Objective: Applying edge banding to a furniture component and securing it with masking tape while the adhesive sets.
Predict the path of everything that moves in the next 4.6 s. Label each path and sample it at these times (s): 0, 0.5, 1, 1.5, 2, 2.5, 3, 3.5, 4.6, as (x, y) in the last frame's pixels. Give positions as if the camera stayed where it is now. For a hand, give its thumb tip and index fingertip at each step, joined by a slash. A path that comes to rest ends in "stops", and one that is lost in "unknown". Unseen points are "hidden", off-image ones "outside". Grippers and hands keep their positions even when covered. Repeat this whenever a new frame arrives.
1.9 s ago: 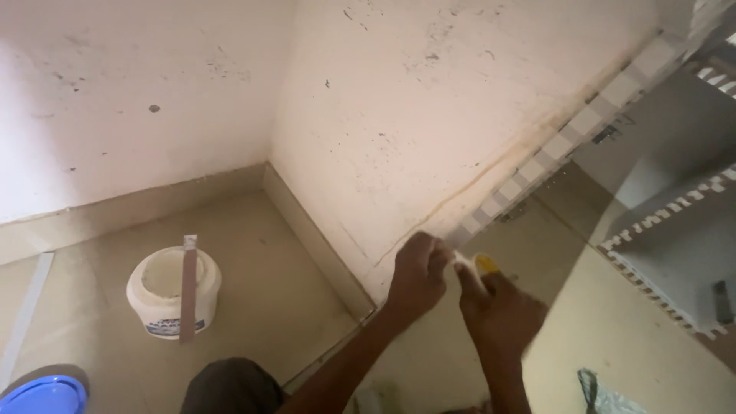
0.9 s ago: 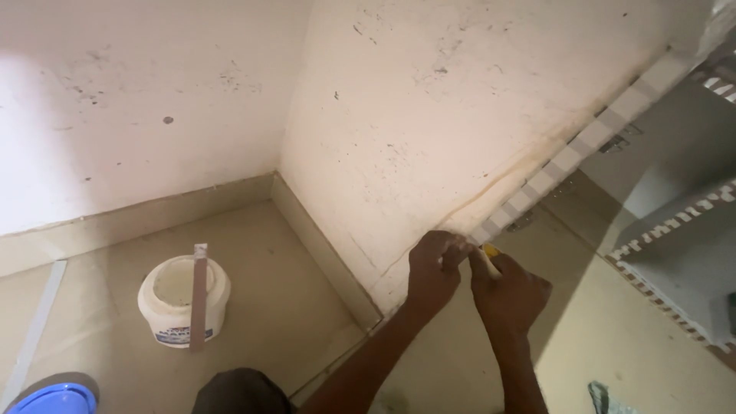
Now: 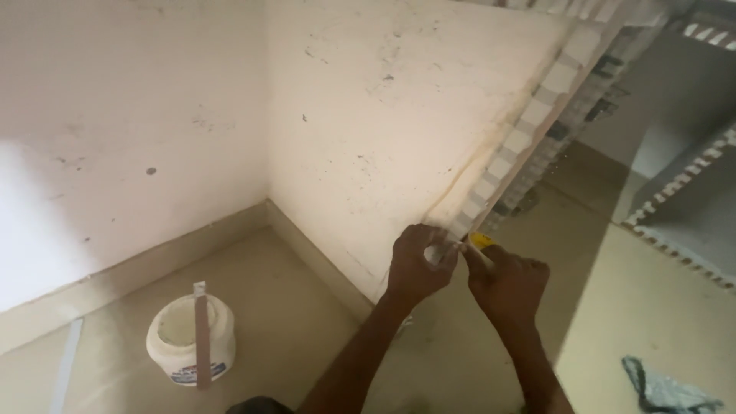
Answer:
masking tape roll with yellow core: (480, 250) (480, 253) (491, 330) (507, 341) (461, 321) (470, 263) (466, 256) stops
left hand: (454, 245)/(444, 234) (465, 238)/(443, 235) (464, 227)/(440, 229) (471, 299)/(467, 302) (435, 307)/(427, 308) (424, 239)/(420, 243) (408, 242)/(402, 243) (431, 247)/(430, 246) (431, 250)/(425, 243)
right hand: (466, 248)/(472, 245) (467, 239)/(474, 258) (505, 304)/(493, 325) (507, 366)/(503, 358) (452, 332)/(458, 321) (449, 255)/(464, 271) (448, 252)/(464, 270) (447, 253)/(464, 269) (456, 264)/(459, 266)

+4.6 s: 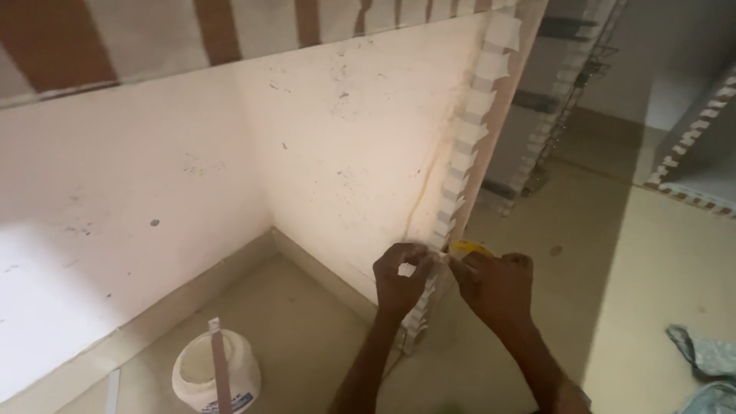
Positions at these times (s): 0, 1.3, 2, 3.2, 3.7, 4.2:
masking tape roll with yellow core: (469, 254) (498, 321) (456, 323) (459, 272) stops
left hand: (429, 255)/(422, 248) (459, 248)/(432, 250) (433, 317)/(429, 321) (420, 268)/(421, 269) (424, 265)/(418, 265) (427, 268)/(421, 268)
right hand: (455, 264)/(460, 266) (513, 320)/(504, 335) (451, 330)/(457, 320) (436, 269)/(457, 278) stops

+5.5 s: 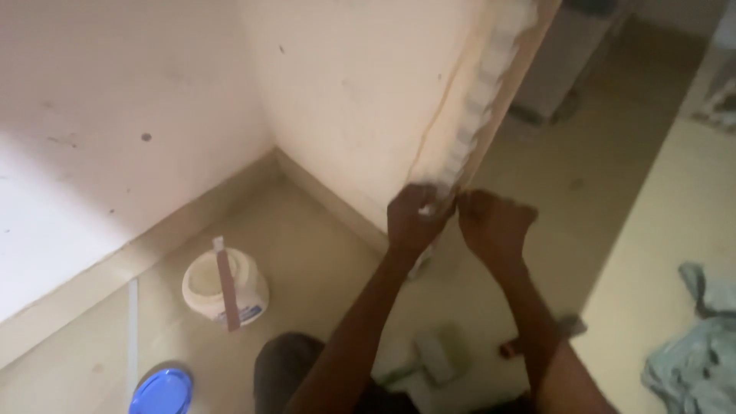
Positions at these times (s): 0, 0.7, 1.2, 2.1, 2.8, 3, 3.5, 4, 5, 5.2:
masking tape roll with yellow core: (469, 205) (489, 289) (454, 297) (451, 285) (433, 275) (431, 270) (428, 266) (438, 263) stops
left hand: (455, 195)/(434, 195) (466, 186)/(435, 191) (437, 303)/(437, 296) (441, 298)/(434, 281) (413, 276)/(414, 275) (407, 263)/(408, 261) (404, 253)/(408, 253) (396, 249)/(394, 246) (423, 253)/(415, 247) (422, 255)/(414, 245)
right hand: (464, 195)/(474, 212) (487, 290)/(487, 300) (447, 313)/(444, 305) (453, 299)/(451, 286) (423, 279)/(443, 292) (420, 271)/(440, 290) (418, 266)/(434, 285) (428, 263)/(440, 280) (427, 272)/(438, 278) (429, 273)/(438, 278)

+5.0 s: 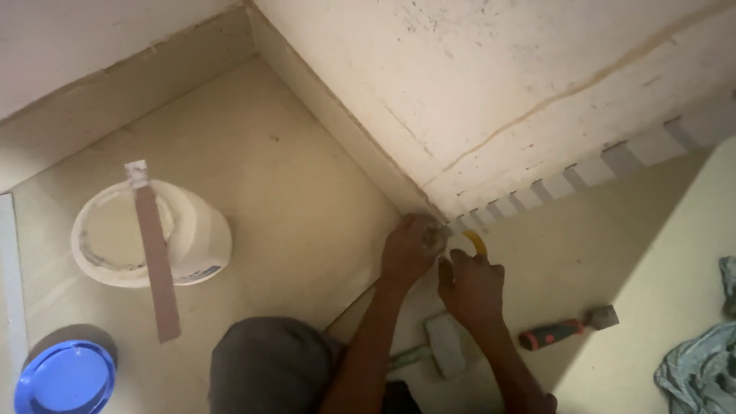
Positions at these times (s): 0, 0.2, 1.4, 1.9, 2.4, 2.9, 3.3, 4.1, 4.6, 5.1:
masking tape roll with yellow core: (466, 250) (467, 252) (468, 250) (481, 246) (493, 236) (515, 297) (515, 293) (511, 290) (533, 297) (575, 301)
left hand: (443, 236)/(434, 226) (441, 238)/(433, 224) (443, 239)/(432, 225) (453, 243)/(436, 225) (454, 238)/(437, 221) (455, 248)/(433, 230) (440, 248)/(436, 238) (467, 246)/(433, 239) (462, 243)/(436, 223) (550, 247)/(560, 171)
right hand: (443, 262)/(455, 272) (444, 264)/(455, 272) (455, 258)/(459, 271) (469, 249)/(470, 257) (495, 228)/(495, 244) (524, 287)/(516, 306) (516, 285)/(513, 302) (513, 284)/(506, 294) (542, 291)/(525, 301) (585, 292)/(556, 299)

